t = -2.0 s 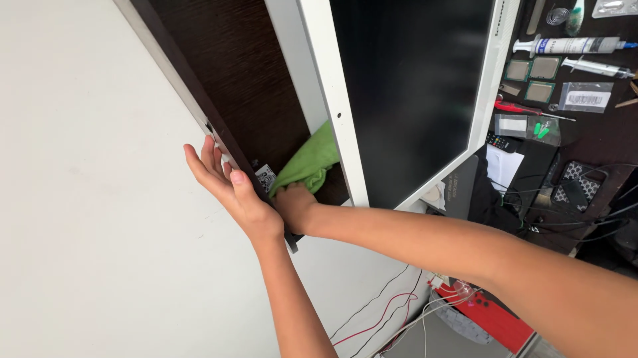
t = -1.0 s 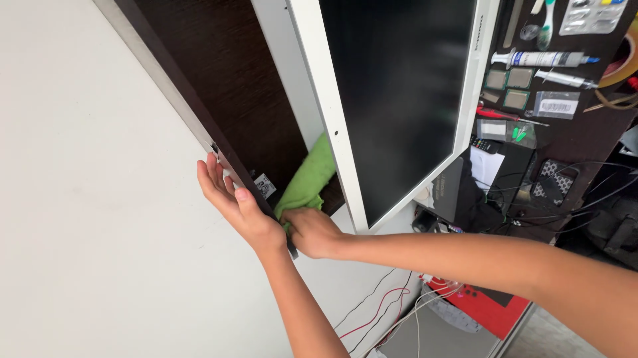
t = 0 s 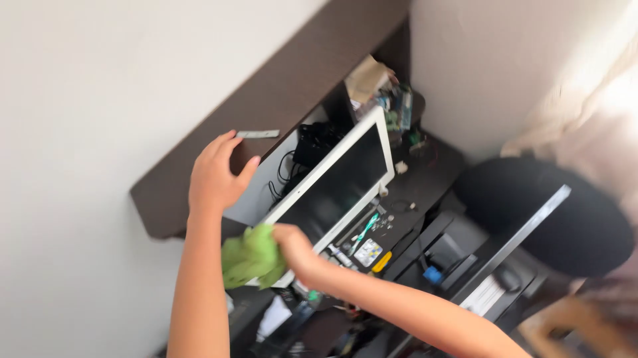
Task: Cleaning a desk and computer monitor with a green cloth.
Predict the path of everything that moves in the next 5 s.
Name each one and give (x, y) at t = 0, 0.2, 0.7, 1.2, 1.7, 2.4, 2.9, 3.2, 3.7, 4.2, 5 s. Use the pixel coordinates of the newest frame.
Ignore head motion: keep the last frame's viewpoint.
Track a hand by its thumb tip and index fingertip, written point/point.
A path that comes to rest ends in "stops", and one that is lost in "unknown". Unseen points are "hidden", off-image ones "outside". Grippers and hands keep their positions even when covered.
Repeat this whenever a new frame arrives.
green cloth: (251, 259) (271, 257) (353, 345) outside outside outside outside outside outside outside (199, 286)
left hand: (251, 157)/(235, 138) (245, 164)/(241, 155) outside/(355, 352) outside outside outside outside outside outside outside (197, 289)/(195, 276)
right hand: (270, 235)/(254, 239) (332, 226)/(322, 227) (359, 266)/(361, 299) outside outside outside outside outside outside outside (384, 185)/(376, 162)

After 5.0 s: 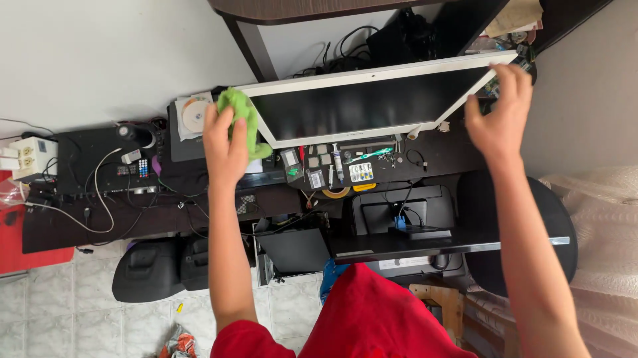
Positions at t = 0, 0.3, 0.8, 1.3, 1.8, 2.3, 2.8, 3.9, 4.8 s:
green cloth: (243, 119) (258, 98) (294, 84) (380, 91) (430, 85) (454, 105) (398, 100) (353, 115) (349, 118)
left hand: (241, 121)/(239, 106) (254, 98)/(259, 82) (294, 80)/(300, 72) (389, 66)/(394, 63) (454, 60)/(455, 57) (484, 60)/(487, 56) (412, 75)/(402, 59) (380, 79)/(382, 72) (352, 95)/(342, 77)
right hand: (473, 99)/(490, 72) (487, 87)/(537, 40) (489, 84)/(519, 35) (498, 89)/(516, 37) (497, 90)/(514, 39) (493, 84)/(506, 54) (492, 89)/(506, 46) (492, 95)/(497, 49) (481, 101)/(483, 53)

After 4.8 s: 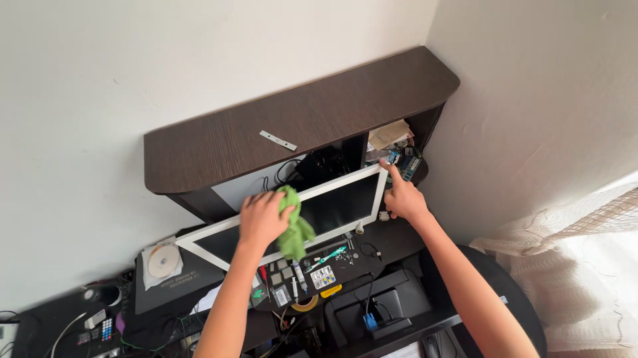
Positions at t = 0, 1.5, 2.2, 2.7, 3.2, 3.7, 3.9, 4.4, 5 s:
green cloth: (293, 225) (340, 200) (361, 194) (383, 174) (387, 180) (380, 191) (381, 191) (385, 195) (379, 212)
left hand: (291, 207)/(282, 195) (339, 167)/(339, 154) (330, 162)/(327, 167) (332, 156)/(330, 162) (335, 151)/(332, 158) (337, 150)/(335, 156) (337, 151)/(335, 156) (340, 155)/(339, 158) (361, 168)/(344, 155)
right hand: (392, 193)/(381, 160) (344, 183)/(338, 155) (370, 170)/(374, 151) (399, 155)/(392, 143) (407, 151)/(401, 146) (393, 176)/(395, 170) (395, 177)/(396, 170) (398, 183)/(401, 176) (393, 202)/(394, 190)

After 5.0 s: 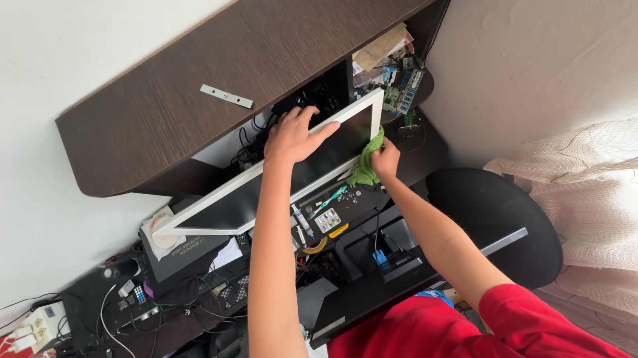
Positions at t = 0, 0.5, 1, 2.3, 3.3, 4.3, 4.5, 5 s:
green cloth: (366, 162) (368, 167) (357, 168) (361, 179) (248, 231) (226, 233) (256, 206) (257, 227)
left hand: (337, 126)/(315, 111) (336, 121)/(313, 113) (340, 114)/(317, 111) (371, 190)/(365, 181) (247, 232)/(239, 230) (237, 227)/(230, 227) (268, 208)/(249, 204) (268, 230)/(262, 224)
right hand: (380, 148)/(379, 135) (375, 152)/(377, 144) (363, 158)/(366, 156) (369, 175)/(355, 163) (357, 166)/(339, 130) (357, 162)/(345, 129) (358, 162)/(346, 129) (362, 161)/(342, 127)

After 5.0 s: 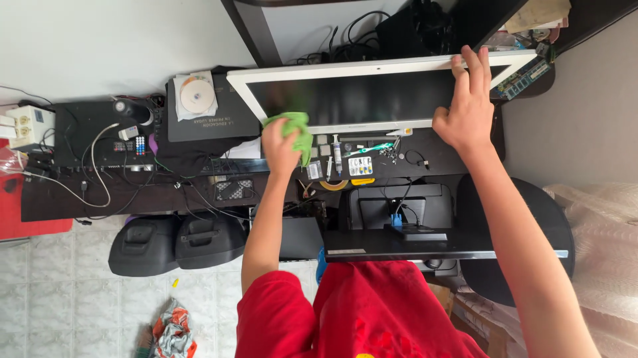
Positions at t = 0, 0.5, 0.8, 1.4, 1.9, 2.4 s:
green cloth: (294, 133) (379, 108) (438, 119) (314, 134) (267, 132) (241, 115)
left hand: (303, 141)/(301, 132) (388, 124)/(384, 112) (426, 127)/(429, 118) (302, 139)/(304, 134) (259, 121)/(252, 110) (221, 104)/(226, 94)
right hand: (453, 108)/(459, 59) (459, 108)/(465, 61) (461, 107)/(463, 58) (458, 108)/(463, 67) (463, 117)/(467, 80) (462, 115)/(465, 72)

